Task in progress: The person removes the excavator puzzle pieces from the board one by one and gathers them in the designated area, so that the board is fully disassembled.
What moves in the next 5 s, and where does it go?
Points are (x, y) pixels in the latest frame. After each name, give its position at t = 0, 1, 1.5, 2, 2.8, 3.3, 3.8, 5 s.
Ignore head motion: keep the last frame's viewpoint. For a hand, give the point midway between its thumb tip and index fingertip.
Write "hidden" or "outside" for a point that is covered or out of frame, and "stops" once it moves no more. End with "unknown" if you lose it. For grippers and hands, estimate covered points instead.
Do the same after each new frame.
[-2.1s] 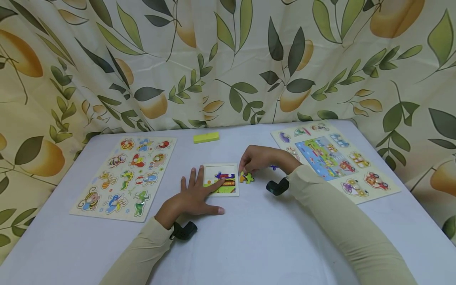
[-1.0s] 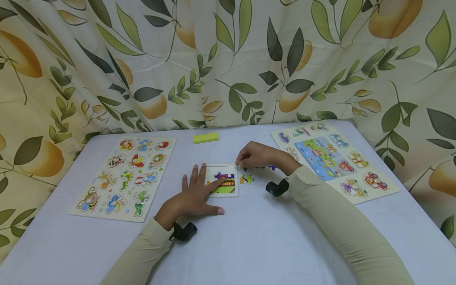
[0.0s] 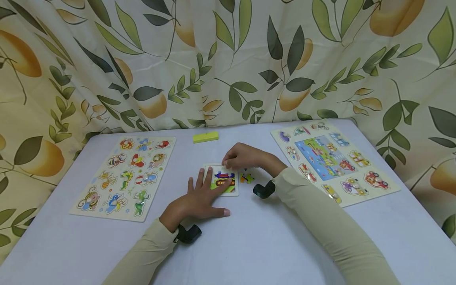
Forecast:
purple and red jigsaw piece: (220, 177) (220, 177) (220, 176) (221, 176) (220, 176) (219, 175) (227, 170) (249, 173)
right hand: (232, 164) (226, 167) (225, 167) (225, 167) (224, 169) (224, 169) (232, 164) (255, 167)

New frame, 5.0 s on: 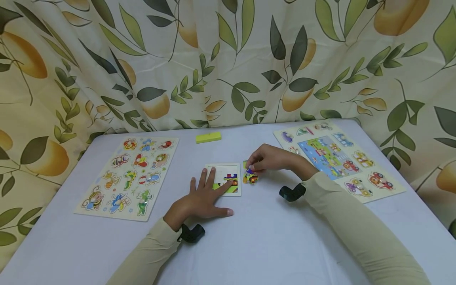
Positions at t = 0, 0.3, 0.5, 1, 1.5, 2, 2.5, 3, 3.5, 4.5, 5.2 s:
purple and red jigsaw piece: (252, 173) (258, 174) (262, 176) stops
right hand: (258, 168) (264, 167) (268, 169) (270, 171) (265, 165) (253, 162) (244, 165) (237, 169) (235, 171) (235, 175) (235, 169)

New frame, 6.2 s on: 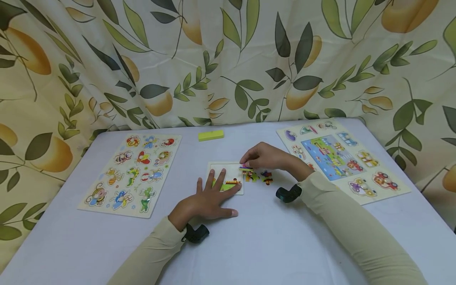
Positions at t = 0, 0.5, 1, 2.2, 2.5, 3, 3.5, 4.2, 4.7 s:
red striped jigsaw piece: (246, 168) (257, 167) (272, 171) (280, 175) stops
right hand: (252, 164) (264, 164) (278, 167) (284, 171) (285, 170) (285, 166) (277, 161) (249, 162) (232, 166)

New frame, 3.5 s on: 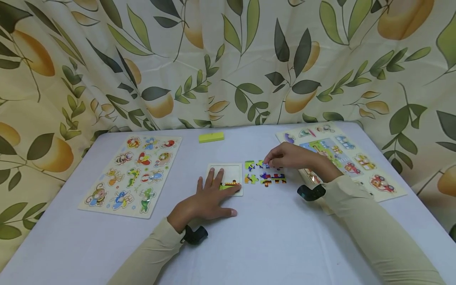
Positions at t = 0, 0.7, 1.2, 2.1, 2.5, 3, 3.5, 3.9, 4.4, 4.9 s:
green jigsaw piece with blue triangle: hidden (212, 187) (212, 187) (212, 187) (212, 187) (213, 187) (213, 186) (213, 186) (218, 182) (229, 180)
left hand: (247, 199) (233, 201) (232, 203) unknown
right hand: (275, 163) (248, 163) (231, 168) (218, 174) (220, 173) (219, 173) (218, 176) (219, 181) (223, 174) (235, 172)

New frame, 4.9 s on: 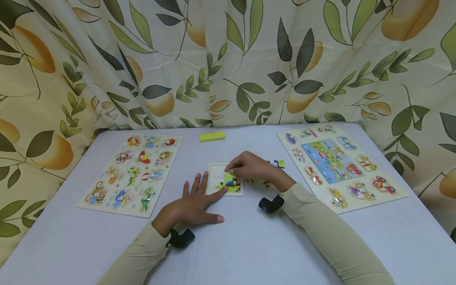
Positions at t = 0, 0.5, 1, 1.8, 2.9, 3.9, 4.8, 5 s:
green jigsaw piece with blue triangle: (230, 180) (243, 185) (250, 191) stops
right hand: (236, 171) (249, 176) (257, 184) (258, 184) (238, 173) (230, 176) (228, 180) (228, 182)

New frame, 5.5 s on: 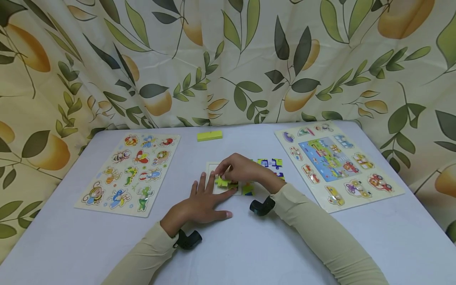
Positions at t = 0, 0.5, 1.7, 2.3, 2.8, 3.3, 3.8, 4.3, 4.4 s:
lime green jigsaw piece: (223, 182) (232, 179) (261, 188) stops
right hand: (229, 175) (237, 172) (264, 181) (265, 182) (264, 181) (266, 179) (261, 173) (247, 170) (244, 171)

